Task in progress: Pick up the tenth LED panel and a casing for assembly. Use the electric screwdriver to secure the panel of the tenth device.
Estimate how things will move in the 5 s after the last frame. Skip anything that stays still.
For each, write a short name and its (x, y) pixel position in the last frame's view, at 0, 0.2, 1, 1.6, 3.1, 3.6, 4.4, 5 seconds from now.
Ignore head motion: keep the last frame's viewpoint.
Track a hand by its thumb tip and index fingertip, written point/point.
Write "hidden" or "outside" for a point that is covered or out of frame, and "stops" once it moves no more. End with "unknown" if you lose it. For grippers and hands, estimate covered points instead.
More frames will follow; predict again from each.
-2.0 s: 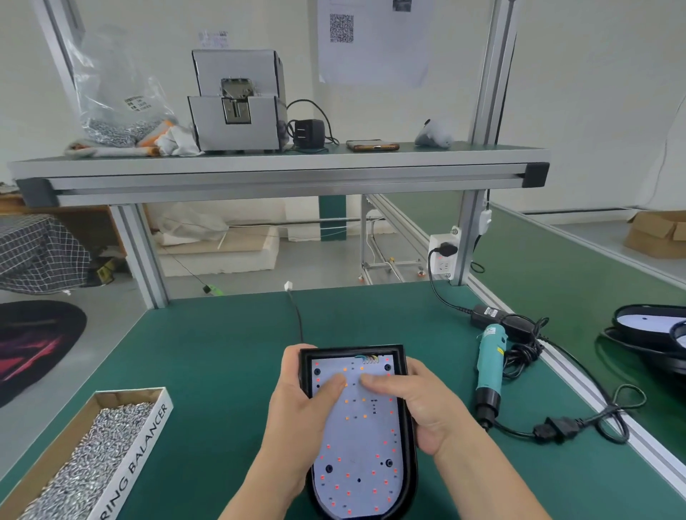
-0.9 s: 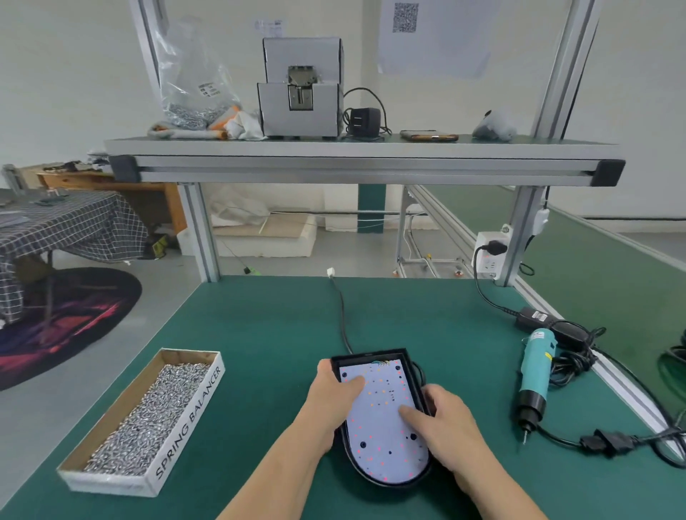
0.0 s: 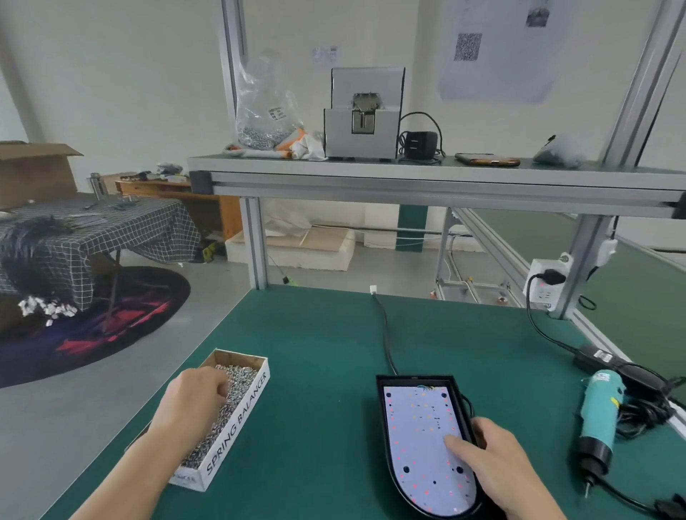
teal electric screwdriver: (598, 423) (598, 423) (598, 423) (598, 423) (559, 353) (546, 342) stops
left hand: (206, 401)/(216, 407) (207, 398)/(219, 401) (213, 388)/(224, 391) (337, 359)/(340, 359) (441, 402)/(446, 403) (438, 402)/(444, 404) (438, 403)/(443, 403) (440, 407)/(434, 396)
right hand: (443, 442)/(454, 443) (442, 441)/(452, 439) (443, 440)/(456, 444) (446, 442)/(452, 443) (538, 319)/(543, 325) (523, 315)/(533, 328) (517, 314)/(525, 322) (518, 316)/(525, 323)

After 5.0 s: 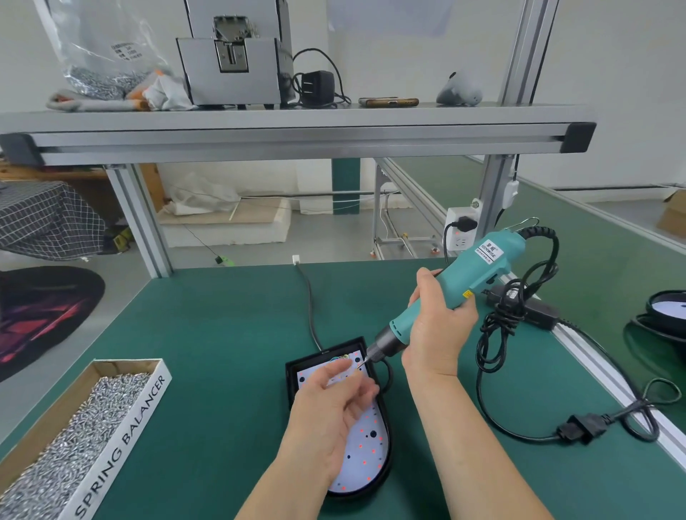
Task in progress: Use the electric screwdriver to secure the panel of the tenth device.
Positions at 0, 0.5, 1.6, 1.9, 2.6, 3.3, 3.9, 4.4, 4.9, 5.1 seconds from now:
teal electric screwdriver: (447, 294) (436, 286) (404, 286) (398, 287) (480, 351) (467, 373) stops
small silver screw: (353, 371) (367, 372) hidden hidden hidden hidden hidden hidden hidden hidden
left hand: (357, 377)/(353, 366) (359, 379)/(350, 381) (355, 383)/(366, 361) (355, 382)/(367, 361) (352, 383)/(345, 344) (337, 410)/(347, 424) (356, 439)/(358, 432) (354, 435)/(356, 435) (365, 441)/(353, 404) (349, 440)/(329, 407)
right hand: (423, 271)/(430, 277) (410, 269)/(416, 280) (377, 277)/(388, 288) (373, 281)/(390, 296) (471, 313)/(471, 331) (466, 327)/(460, 341) (472, 325)/(463, 342) (463, 326)/(457, 344) stops

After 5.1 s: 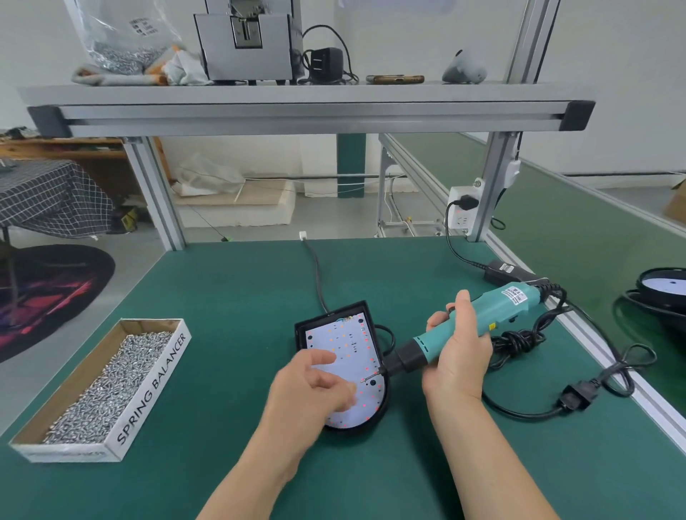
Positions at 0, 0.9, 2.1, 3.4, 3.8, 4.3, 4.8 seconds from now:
teal electric screwdriver: (461, 329) (452, 313) (403, 294) (403, 314) (406, 311) (412, 310) (415, 310)
small silver screw: (362, 383) (367, 398) (365, 394) hidden hidden hidden hidden
left hand: (353, 385)/(336, 359) (348, 362)/(326, 369) (346, 360)/(322, 368) (303, 325)/(305, 358) (283, 369)/(286, 349) (276, 344)/(285, 354) (279, 349)/(292, 347)
right hand: (460, 290)/(454, 307) (432, 281)/(436, 300) (368, 283)/(379, 300) (402, 272)/(390, 297) (404, 272)/(393, 294) (412, 270)/(402, 292) (415, 269)/(405, 292)

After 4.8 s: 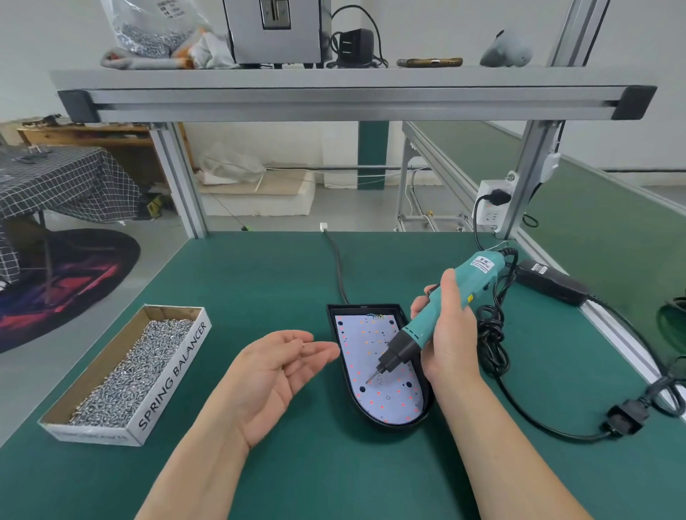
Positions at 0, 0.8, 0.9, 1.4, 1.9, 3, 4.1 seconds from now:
LED panel in black casing: (379, 365) (379, 365) (379, 365) (379, 365) (379, 365) (375, 363) (367, 358)
teal electric screwdriver: (442, 310) (454, 307) (455, 307) (453, 306) (456, 308) (463, 275) (373, 233)
small silver screw: hidden (361, 357) (362, 357) (362, 356) (361, 359) (364, 335) (341, 326)
left hand: (299, 343)/(312, 342) (356, 362)/(353, 353) (356, 363)/(353, 355) (354, 364)/(359, 361) (361, 364)/(354, 342) (361, 355)/(358, 355) (362, 350)/(359, 351)
right hand: (444, 267)/(432, 290) (471, 266)/(451, 284) (473, 266)/(452, 283) (468, 266)/(449, 284) (470, 266)/(451, 286) (467, 239)/(453, 260) (347, 219)/(359, 239)

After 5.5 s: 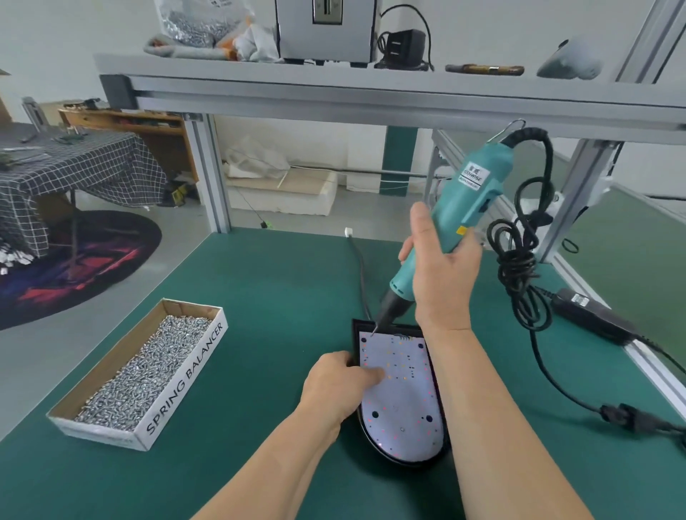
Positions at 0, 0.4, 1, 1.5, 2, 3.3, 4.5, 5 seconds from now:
LED panel in black casing: (400, 391) (399, 392) (395, 390) (393, 388) (399, 388) (401, 389) (396, 378) (387, 369)
teal electric screwdriver: (447, 231) (546, 284) (587, 350) (602, 367) (625, 401) stops
left hand: (387, 372)/(377, 373) (385, 376)/(378, 377) (380, 379)/(376, 376) (374, 378)/(374, 376) (370, 363)/(362, 375) (361, 361)/(357, 378) (353, 361)/(348, 379) (343, 359)/(338, 377)
right hand: (415, 206)/(419, 224) (537, 245)/(533, 264) (572, 324)/(591, 342) (588, 347)/(665, 345) (587, 336)/(612, 312) (397, 287)/(355, 283) (407, 299)/(416, 301) (407, 319)/(407, 315)

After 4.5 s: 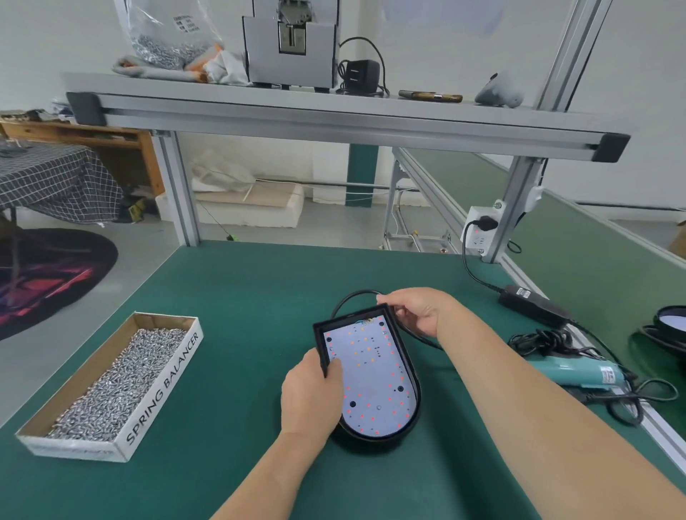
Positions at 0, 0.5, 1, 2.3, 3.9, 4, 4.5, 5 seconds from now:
LED panel in black casing: (369, 373) (359, 366) (359, 365) (380, 328) hidden hidden hidden hidden
left hand: (328, 359)/(324, 376) (319, 358)/(315, 375) (320, 357)/(317, 375) (368, 335)/(383, 358) unknown
right hand: (375, 300)/(383, 301) (376, 318)/(376, 315) (387, 333)/(415, 372) (392, 354)/(387, 337) unknown

